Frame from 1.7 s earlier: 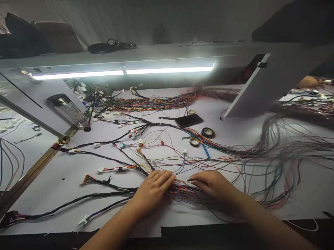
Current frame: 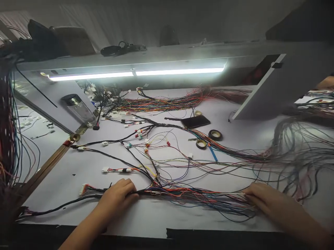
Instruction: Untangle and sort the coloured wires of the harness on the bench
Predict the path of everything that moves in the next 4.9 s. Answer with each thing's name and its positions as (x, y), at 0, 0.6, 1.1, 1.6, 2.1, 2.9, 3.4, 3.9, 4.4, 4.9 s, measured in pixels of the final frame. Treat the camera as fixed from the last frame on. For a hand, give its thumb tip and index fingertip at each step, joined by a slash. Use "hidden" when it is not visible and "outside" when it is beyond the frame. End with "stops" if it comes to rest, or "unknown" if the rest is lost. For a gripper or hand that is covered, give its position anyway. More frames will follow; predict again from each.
wire harness with coloured wires and black taped branches: (170, 192) (178, 187) (179, 186) (173, 189) (179, 190) (172, 191) stops
left hand: (136, 192)/(134, 196) (174, 191)/(179, 172) (172, 189)/(179, 175) (157, 195)/(161, 187) (173, 195)/(178, 196) (164, 205)/(169, 203) (147, 193)/(150, 190) (154, 192)/(151, 185) (157, 196)/(160, 198) (159, 195)/(163, 193)
right hand: (246, 195)/(246, 197) (253, 195)/(253, 199) (247, 194)/(236, 187) (205, 185)/(204, 188) (207, 183)/(199, 184) (205, 186)/(202, 188) (202, 187)/(198, 189) (200, 189)/(199, 192) (200, 189)/(196, 189) (200, 189)/(196, 189)

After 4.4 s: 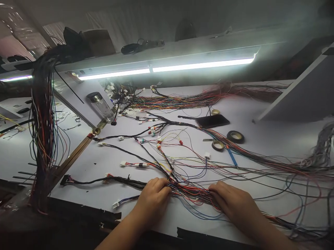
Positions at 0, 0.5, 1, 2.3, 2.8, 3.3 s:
left hand: (168, 193)/(172, 195) (170, 192)/(175, 191) (183, 197)/(188, 196) (186, 200)/(191, 202) (156, 184)/(157, 185) (150, 184)/(152, 186)
right hand: (215, 193)/(210, 192) (215, 192)/(210, 192) (215, 192)/(210, 192) (215, 192)/(211, 192) (215, 192)/(212, 193) (217, 194)/(215, 199)

